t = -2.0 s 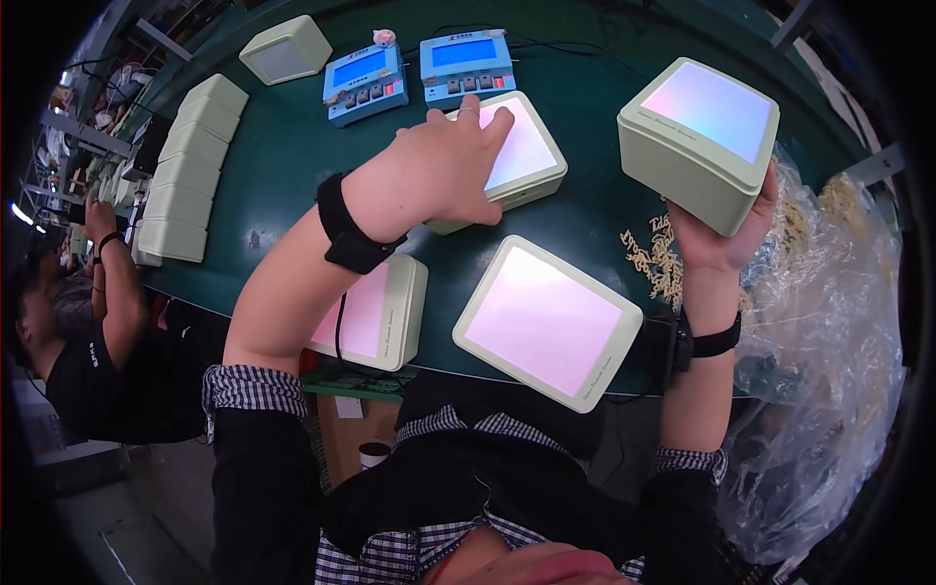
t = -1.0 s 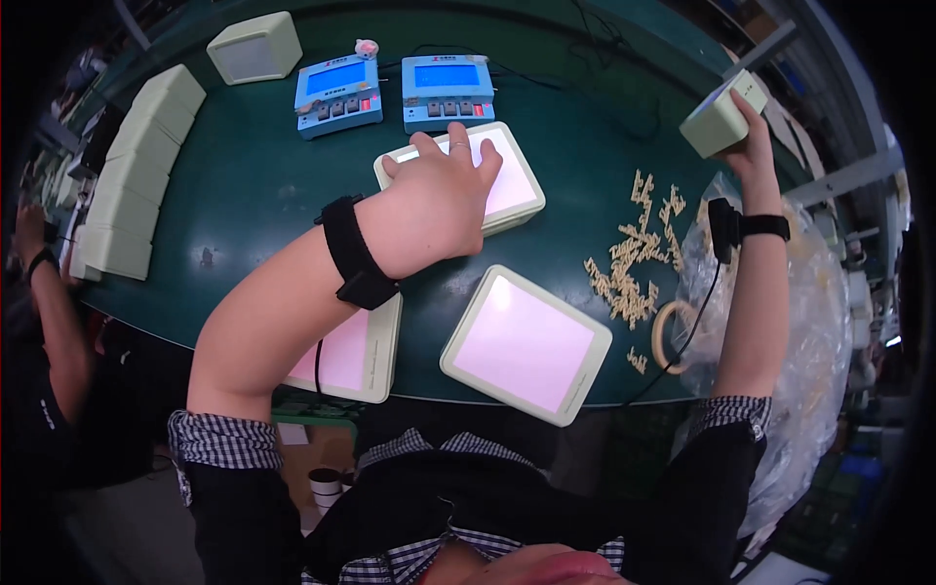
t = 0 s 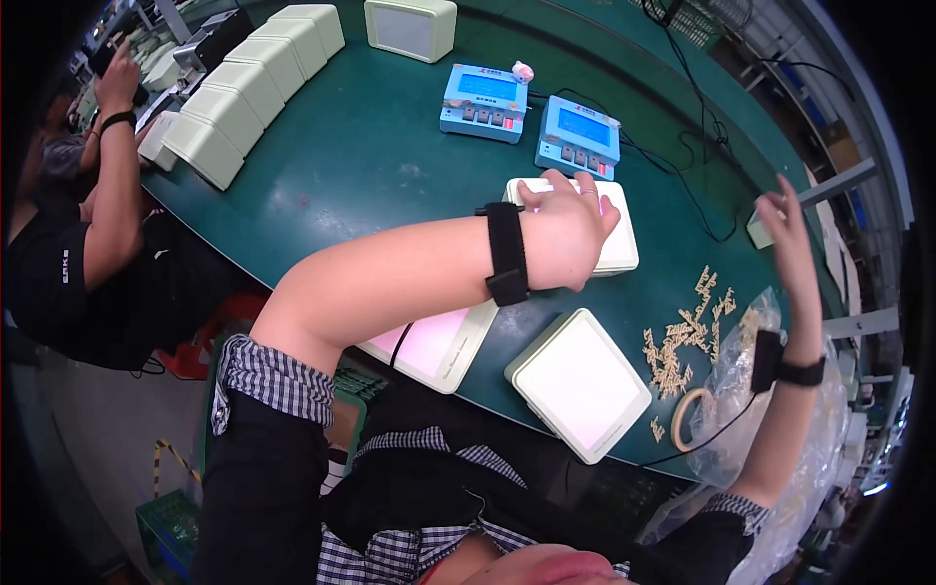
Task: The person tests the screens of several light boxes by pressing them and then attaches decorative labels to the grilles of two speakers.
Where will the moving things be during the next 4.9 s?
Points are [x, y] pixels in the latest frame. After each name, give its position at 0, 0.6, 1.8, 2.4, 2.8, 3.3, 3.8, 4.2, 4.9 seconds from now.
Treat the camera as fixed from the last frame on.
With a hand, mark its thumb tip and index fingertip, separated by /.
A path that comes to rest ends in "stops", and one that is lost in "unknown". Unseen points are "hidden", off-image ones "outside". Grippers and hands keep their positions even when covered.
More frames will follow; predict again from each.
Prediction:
pale green light box speaker: [585, 227] [654, 206] [768, 190] [774, 217] [793, 243] stops
pale green light box speaker: [202, 151] [202, 151] [230, 186] [329, 123] [353, 31] [343, 32] [357, 43] [320, 73] [618, 170]
pale green light box speaker: [409, 28] [409, 28] [409, 28] [409, 28] [409, 28] [438, 29] [410, 36] [385, 43] [617, 251]
left hand: [559, 285]/[598, 198] [680, 204]/[650, 174] [238, 171]/[213, 137] [360, 126]/[343, 112] outside/[389, 7] [443, 4]/outside [416, 14]/outside [361, 41]/[338, 8] [556, 228]/[640, 143]
right hand: [759, 206]/[781, 176] [593, 313]/[676, 224] [772, 193]/[791, 191] [787, 198]/[806, 192] [803, 266]/[829, 214] [752, 454]/[795, 384] unknown

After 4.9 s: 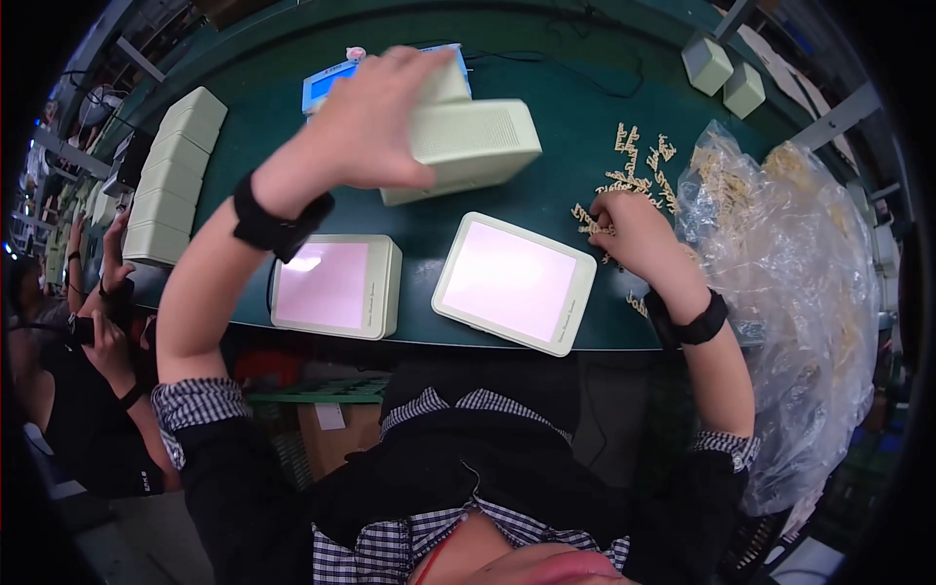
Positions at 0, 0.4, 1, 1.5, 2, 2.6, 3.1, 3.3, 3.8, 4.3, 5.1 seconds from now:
pale green light box speaker: [436, 85] [448, 125] [404, 162] [404, 162] [404, 162] [404, 162] [404, 162] [404, 162] [404, 162] [419, 160] [416, 153]
pale green light box speaker: [462, 149] [466, 180] [452, 197] stops
gold script logo label: [601, 222] [603, 161] [399, 79] [379, 106] [370, 145] [383, 143] [385, 145] [388, 145] [388, 146] [412, 146] [422, 139]
left hand: [413, 163]/[442, 52] [411, 212]/[456, 104] [436, 127]/[449, 61] [405, 127]/[409, 116] [346, 139]/[343, 113] [402, 146]/[403, 129] [391, 145]/[398, 130] [392, 148]/[398, 129] [392, 151]/[396, 132] [409, 155]/[414, 141] [422, 149]/[408, 148]
right hand: [599, 234]/[596, 212] [601, 194]/[603, 175] [441, 130]/[445, 100] [431, 114]/[406, 92] [432, 144]/[408, 137] [439, 143]/[417, 133] [434, 147]/[412, 137] [433, 147]/[411, 137] [431, 148]/[411, 140] [429, 135]/[434, 134] [427, 139]/[430, 131]

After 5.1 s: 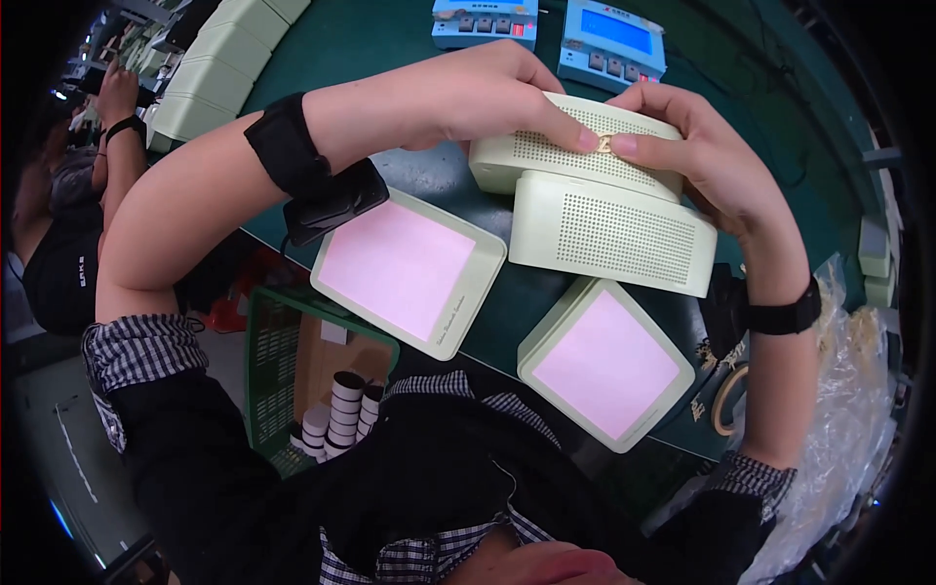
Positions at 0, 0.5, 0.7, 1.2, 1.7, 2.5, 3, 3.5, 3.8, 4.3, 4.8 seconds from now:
pale green light box speaker: [576, 146] [586, 150] [583, 142] [596, 151] stops
gold script logo label: [604, 143] [595, 144] [587, 136] [606, 147] stops
gold script logo label: hidden hidden hidden [721, 312] [732, 286] [631, 237] [638, 231] [633, 233] [634, 232] [626, 232] [623, 232]
left hand: [589, 148]/[557, 123] [591, 128]/[564, 123] [560, 119]/[546, 116] [480, 85]/[489, 41] [427, 146]/[437, 91] [532, 209]/[561, 153] [547, 207]/[572, 155] [554, 212]/[575, 157] unknown
right hand: [605, 143]/[601, 125] [611, 144]/[605, 125] [610, 143]/[599, 106] [719, 313]/[725, 295] [746, 284]/[742, 286] [679, 258]/[667, 245] [678, 252]/[668, 237] [673, 251]/[662, 240] [674, 252]/[666, 242] [666, 260]/[659, 246] [663, 262]/[658, 246]

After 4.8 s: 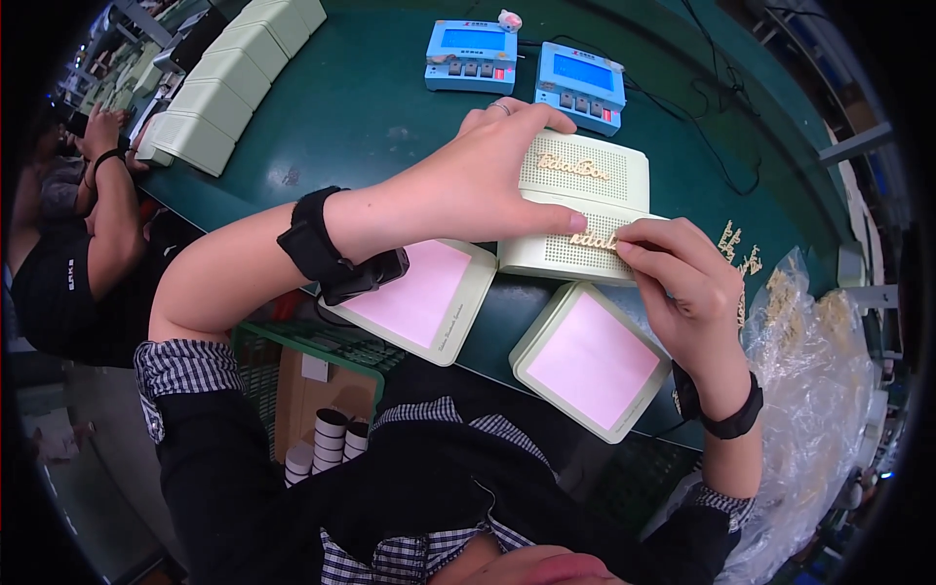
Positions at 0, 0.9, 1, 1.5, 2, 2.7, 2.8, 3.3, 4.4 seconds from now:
pale green light box speaker: [576, 170] [597, 170] [589, 172] [584, 155] [581, 168] [581, 168] [581, 168] [581, 168] [541, 151]
pale green light box speaker: [578, 243] [581, 240] [576, 238] [574, 226] [581, 222] [568, 230] [569, 231] [568, 222] [651, 260]
gold script logo label: [598, 241] [596, 242] [590, 239] [592, 215] [588, 199] [590, 220] [591, 220] [575, 211] [641, 268]
left hand: [570, 227]/[563, 130] [581, 248]/[561, 127] [577, 242]/[556, 135] [589, 227]/[542, 124] [585, 219]/[524, 154] [603, 220]/[510, 144] [596, 224]/[516, 148] [569, 215]/[518, 167] [486, 156]/[513, 106]
right hand: [634, 264]/[628, 249] [610, 226]/[622, 190] [608, 228]/[623, 186] [603, 209]/[618, 167] [615, 197]/[620, 183] [605, 216]/[607, 205] [607, 215]/[609, 205] [595, 201]/[605, 192] [664, 268]/[703, 242]

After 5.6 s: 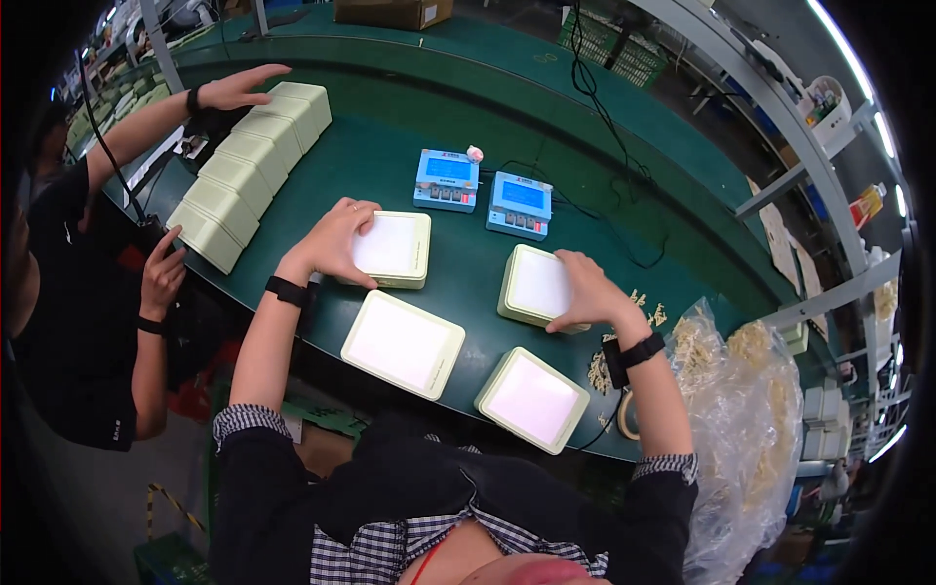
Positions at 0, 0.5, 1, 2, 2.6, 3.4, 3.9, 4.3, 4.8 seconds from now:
pale green light box speaker: [402, 344] [402, 344] [402, 344] [402, 344] [422, 333] [510, 355] [657, 376] [663, 407] [624, 380]
pale green light box speaker: [532, 399] [532, 399] [532, 399] [532, 399] [531, 377] [580, 351] [549, 353] [515, 356] [468, 314]
pale green light box speaker: [386, 247] [400, 250] [406, 249] stops
pale green light box speaker: [543, 288] [539, 287] [540, 286] [543, 279] [554, 272] stops
left hand: [368, 282]/[361, 229] [380, 282]/[397, 218] [389, 282]/[406, 220] [396, 277]/[408, 214] [415, 395]/[462, 323] [489, 388]/[535, 443] [541, 425]/[575, 370] [471, 406]/[501, 374] [447, 361]/[450, 311]
right hand: [554, 324]/[561, 256] [554, 328]/[557, 255] [553, 331]/[555, 252] [552, 317]/[566, 244] [514, 423]/[541, 355] [551, 407]/[504, 329] [688, 400]/[648, 342] [694, 421]/[666, 363] [651, 437]/[640, 383]

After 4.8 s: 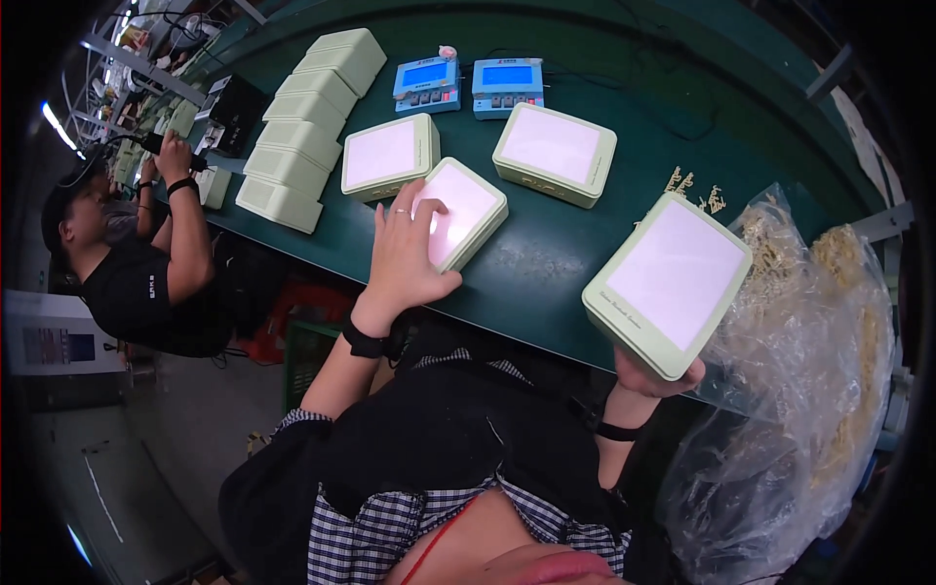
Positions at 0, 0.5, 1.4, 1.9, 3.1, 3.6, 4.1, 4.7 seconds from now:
pale green light box speaker: [668, 285] [629, 277] [614, 292] [608, 291] [619, 285] [624, 295] [618, 292] [606, 285]
left hand: [450, 268]/[441, 213] [451, 264]/[451, 204] [457, 258]/[456, 204] [459, 259]/[457, 202] [452, 263]/[458, 200] [454, 262]/[460, 200] [458, 260]/[456, 193] [455, 272]/[453, 188]
right hand: [699, 366]/[685, 289] [648, 379]/[640, 290] [664, 353]/[625, 286] [661, 347]/[627, 283] [620, 368]/[610, 283] [669, 335]/[635, 274] [661, 324]/[635, 277] [653, 317]/[628, 269]

